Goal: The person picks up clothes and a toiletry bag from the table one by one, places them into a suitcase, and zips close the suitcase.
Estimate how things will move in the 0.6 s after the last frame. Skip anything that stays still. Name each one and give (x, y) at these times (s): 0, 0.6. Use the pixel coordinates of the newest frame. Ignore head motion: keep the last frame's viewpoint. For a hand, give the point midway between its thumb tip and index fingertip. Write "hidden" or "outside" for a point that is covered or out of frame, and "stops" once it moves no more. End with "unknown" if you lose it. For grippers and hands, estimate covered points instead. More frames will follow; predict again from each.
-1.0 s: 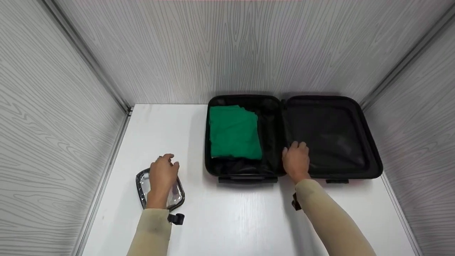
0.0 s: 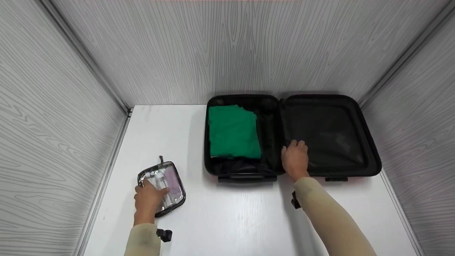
clear toiletry bag with black trim: (161, 188) (179, 185)
left hand: (153, 180) (171, 175)

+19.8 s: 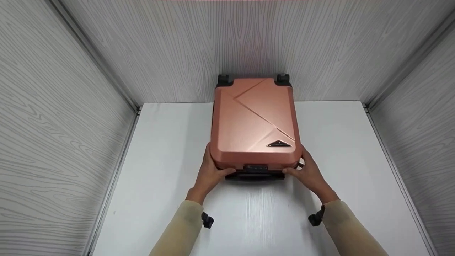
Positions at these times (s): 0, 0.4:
right hand: (285, 151) (297, 151)

